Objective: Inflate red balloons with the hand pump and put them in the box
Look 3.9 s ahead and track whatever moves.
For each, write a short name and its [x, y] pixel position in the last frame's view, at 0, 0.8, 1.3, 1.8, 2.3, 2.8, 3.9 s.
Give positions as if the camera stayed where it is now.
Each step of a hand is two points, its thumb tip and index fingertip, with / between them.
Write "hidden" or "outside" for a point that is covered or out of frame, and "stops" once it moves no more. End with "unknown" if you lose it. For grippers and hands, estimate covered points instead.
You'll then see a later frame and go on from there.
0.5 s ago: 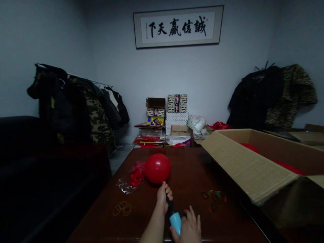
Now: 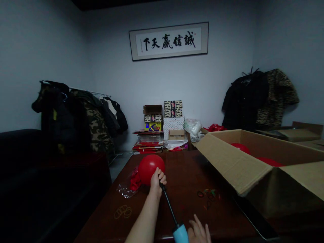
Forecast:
inflated red balloon: [151, 169] [156, 156] [147, 152] [127, 154] [137, 150] [141, 145] [141, 153]
blue and black hand pump: [179, 232] [174, 207] [169, 208] [167, 223] [169, 216] [165, 202] [175, 227]
left hand: [160, 166]/[159, 175] [164, 163]/[165, 173] [161, 161]/[162, 170] [145, 152]/[144, 163] [150, 150]/[149, 160] [153, 149]/[153, 160] [154, 153]/[154, 164]

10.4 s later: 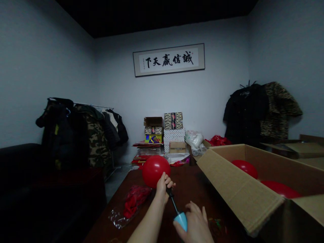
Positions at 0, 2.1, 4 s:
inflated red balloon: [155, 171] [153, 174] [155, 180]
blue and black hand pump: [180, 221] [173, 223] outside
left hand: [166, 171]/[165, 179] [163, 178]/[163, 187] [165, 185]/[165, 193]
right hand: [178, 221]/[183, 216] [171, 223]/[176, 220] outside

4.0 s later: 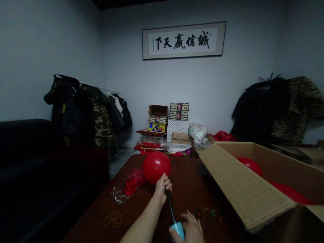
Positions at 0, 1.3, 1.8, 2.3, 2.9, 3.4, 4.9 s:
inflated red balloon: [156, 167] [152, 177] [152, 174] [156, 178] [153, 177] [152, 174] [150, 174]
blue and black hand pump: [176, 228] outside outside [168, 230] [172, 242] outside [169, 235]
left hand: [166, 172]/[165, 180] [159, 194]/[159, 200] [158, 183]/[158, 188] [163, 182]/[164, 190] [163, 183]/[162, 189] [159, 176]/[159, 182] [158, 172]/[157, 180]

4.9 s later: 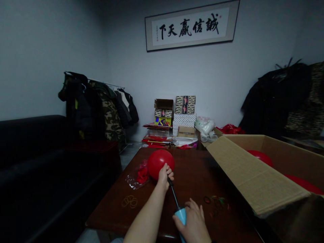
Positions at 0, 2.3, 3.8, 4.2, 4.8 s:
inflated red balloon: [160, 163] [163, 166] stops
blue and black hand pump: [180, 215] [185, 224] [184, 226] [181, 211] [181, 220]
left hand: [168, 162]/[167, 169] [172, 176]/[172, 182] [171, 173]/[171, 179] [174, 174]/[175, 180] [171, 181]/[173, 187]

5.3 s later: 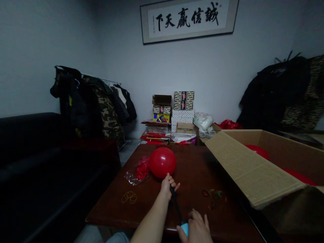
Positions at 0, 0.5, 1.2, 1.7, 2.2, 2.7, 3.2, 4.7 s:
inflated red balloon: [163, 163] [164, 166] [166, 166] [165, 166] [170, 164] [162, 168] hidden [152, 151]
blue and black hand pump: [184, 227] [182, 216] [182, 213] [181, 210] [181, 209] [182, 209] [182, 209] [186, 214]
left hand: [169, 173]/[170, 180] [173, 177]/[174, 183] [175, 179]/[177, 184] [173, 178]/[173, 184] [173, 178]/[174, 183] [174, 175]/[176, 182] unknown
right hand: [180, 227]/[186, 224] [179, 206]/[184, 204] [178, 204]/[183, 204] [177, 203]/[182, 203] [178, 204]/[183, 205] [179, 202]/[185, 202] [178, 207]/[184, 204] [180, 212]/[186, 208]

